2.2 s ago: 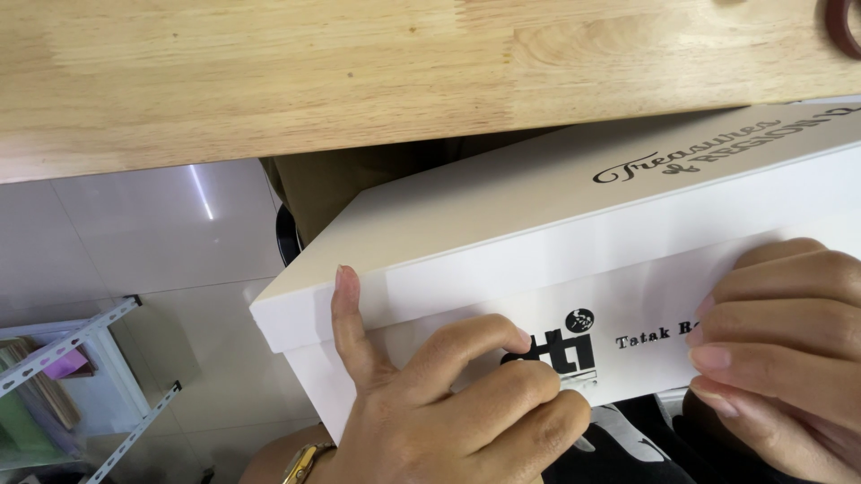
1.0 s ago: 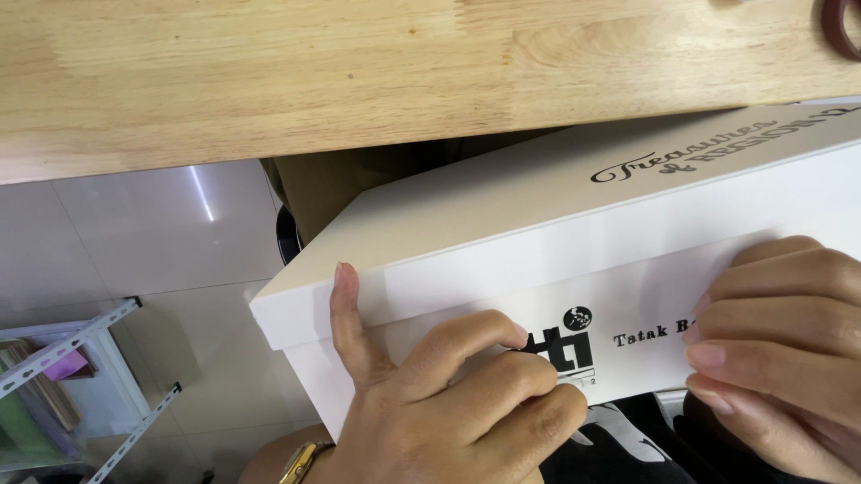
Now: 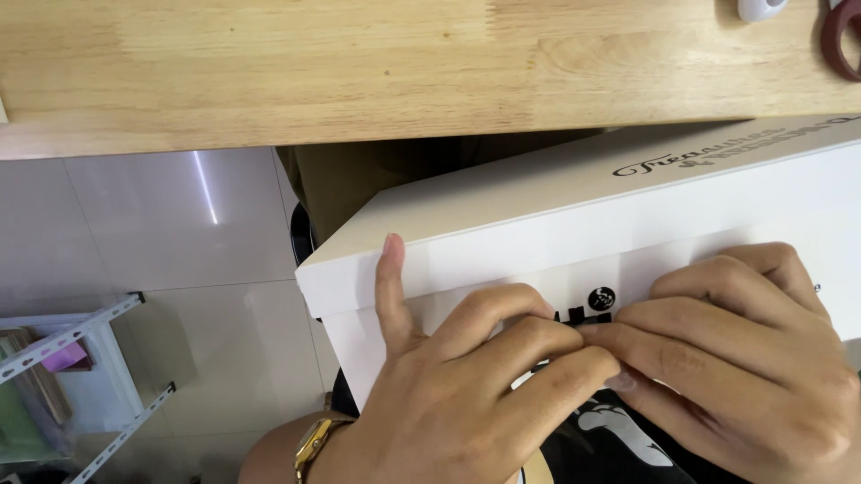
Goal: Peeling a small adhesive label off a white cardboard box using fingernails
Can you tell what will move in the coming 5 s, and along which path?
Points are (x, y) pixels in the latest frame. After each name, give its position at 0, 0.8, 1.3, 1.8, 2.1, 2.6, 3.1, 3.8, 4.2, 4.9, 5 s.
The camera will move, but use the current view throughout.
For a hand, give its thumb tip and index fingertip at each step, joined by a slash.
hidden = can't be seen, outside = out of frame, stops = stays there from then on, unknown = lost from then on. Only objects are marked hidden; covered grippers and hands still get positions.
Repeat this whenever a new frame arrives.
white cardboard box with black lettering: (612, 249) (587, 255) (566, 251) (521, 248) (507, 245) (500, 246) (500, 248) (504, 248) (504, 247) (516, 247) (517, 248)
left hand: (595, 416)/(596, 367) (513, 347)/(523, 380) (504, 364)/(530, 360) (476, 324)/(513, 365) (489, 322)/(499, 376) (488, 330)/(500, 379) (491, 329)/(498, 378) (493, 331)/(498, 381) (496, 330)/(498, 381) (493, 325)/(505, 376) (496, 325)/(505, 375)
right hand: (591, 343)/(597, 337) (521, 345)/(567, 333) (569, 367)/(583, 378) (590, 377)/(585, 382) (591, 382)/(592, 383) (592, 377)/(599, 379) (593, 383)/(597, 377) (592, 390)/(603, 379) (584, 388)/(603, 376) stops

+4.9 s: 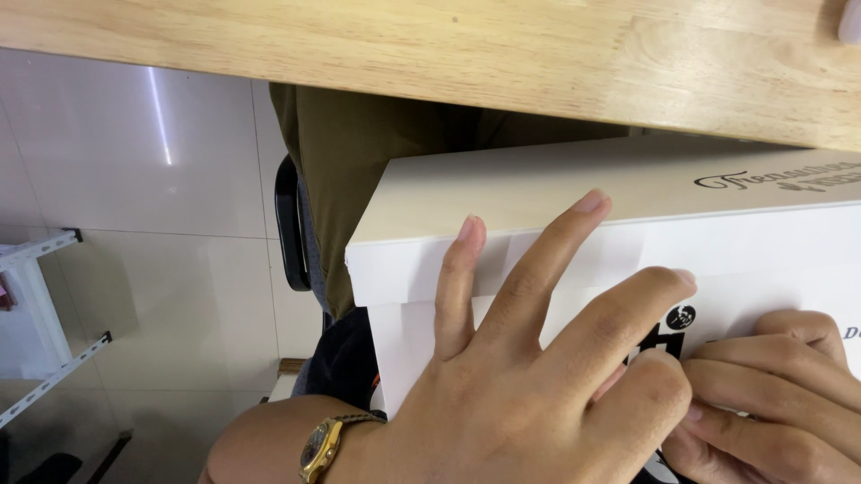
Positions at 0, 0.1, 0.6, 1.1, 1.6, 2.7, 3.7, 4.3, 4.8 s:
white cardboard box with black lettering: (658, 262) (657, 262) (661, 263) (664, 263) (668, 264) (660, 265) (713, 273) (714, 279) (713, 282)
clear adhesive film: hidden hidden hidden hidden hidden (703, 398) (677, 396) (702, 397) (710, 398)
left hand: (611, 351)/(632, 417) (611, 349)/(631, 415) (614, 351)/(629, 419) (591, 346)/(629, 421) (591, 346)/(631, 418) (651, 347)/(655, 384) (627, 385)/(607, 430) (623, 390)/(610, 430) (637, 381)/(608, 421)
right hand: (651, 408)/(676, 405) (652, 409)/(676, 404) (658, 416)/(680, 405) (665, 416)/(680, 406) (662, 414)/(685, 408) (709, 424)/(740, 391) (691, 421)/(715, 418) (686, 383)/(678, 401) (740, 433)/(756, 388)

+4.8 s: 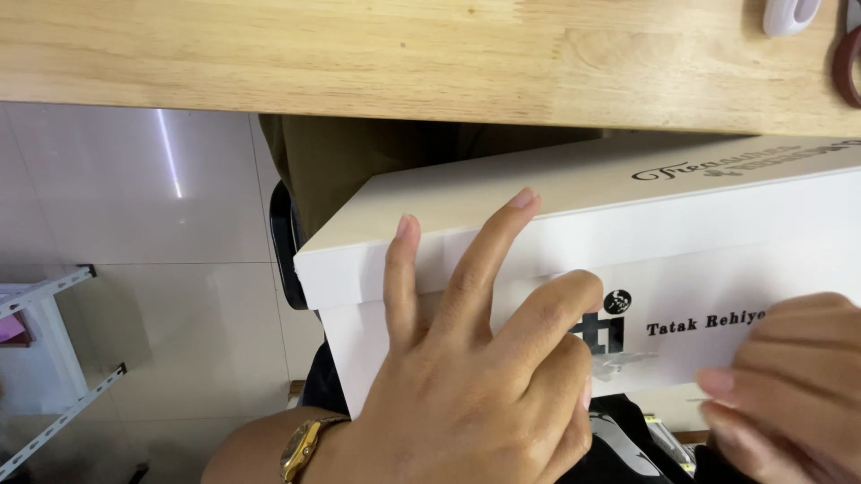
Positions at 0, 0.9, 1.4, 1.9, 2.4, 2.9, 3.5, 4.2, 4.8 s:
white cardboard box with black lettering: (619, 258) (625, 256) (552, 234) (537, 234) stops
clear adhesive film: (622, 364) (629, 350) (632, 324) (629, 324) (625, 323) hidden hidden hidden hidden
left hand: (557, 354)/(537, 394) (618, 389)/(573, 402) (541, 321)/(553, 358) (534, 309)/(546, 349) (535, 312)/(545, 349) (539, 310)/(545, 351) (534, 315)/(546, 352) (523, 322)/(544, 352) (525, 322)/(544, 354)
right hand: (686, 406)/(694, 361) (635, 346)/(620, 364) (631, 338)/(633, 365) (633, 330)/(630, 359) (621, 327)/(627, 353) (629, 308)/(627, 349) (624, 303)/(630, 350) (642, 302)/(633, 344) (646, 296)/(635, 341)

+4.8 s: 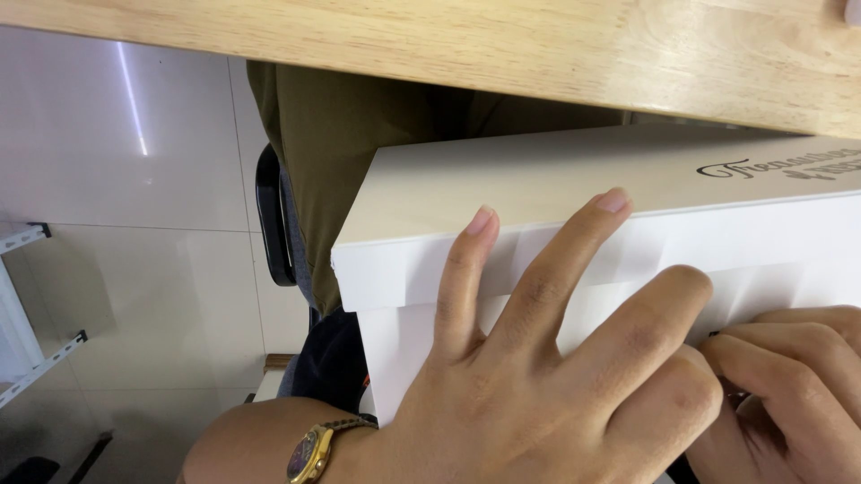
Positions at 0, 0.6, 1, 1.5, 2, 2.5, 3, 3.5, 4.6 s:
right hand: (707, 310)/(697, 360) (708, 305)/(689, 359) (714, 307)/(688, 356) (711, 300)/(691, 354) (714, 303)/(693, 352) (717, 306)/(694, 353) (716, 307)/(696, 352) (722, 306)/(702, 349) (730, 307)/(710, 352)

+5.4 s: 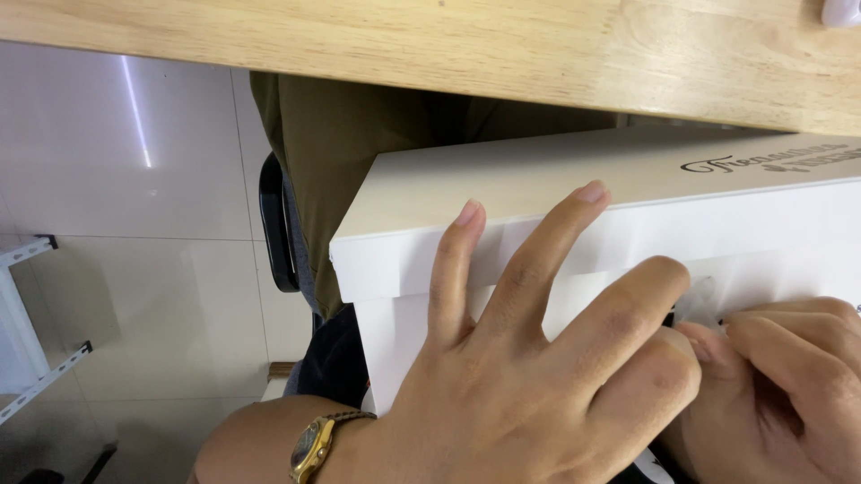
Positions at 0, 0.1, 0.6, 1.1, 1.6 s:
white cardboard box with black lettering: (646, 243) (647, 244) (745, 282) (784, 313) (806, 336)
clear adhesive film: (700, 307) (703, 312) outside outside outside
left hand: (637, 334)/(649, 380) (641, 324)/(642, 379) (714, 415)/(770, 358) (654, 427)/(715, 409) (642, 438)/(733, 430)
right hand: (704, 292)/(727, 344) (713, 304)/(723, 348) (805, 406)/outside outside outside

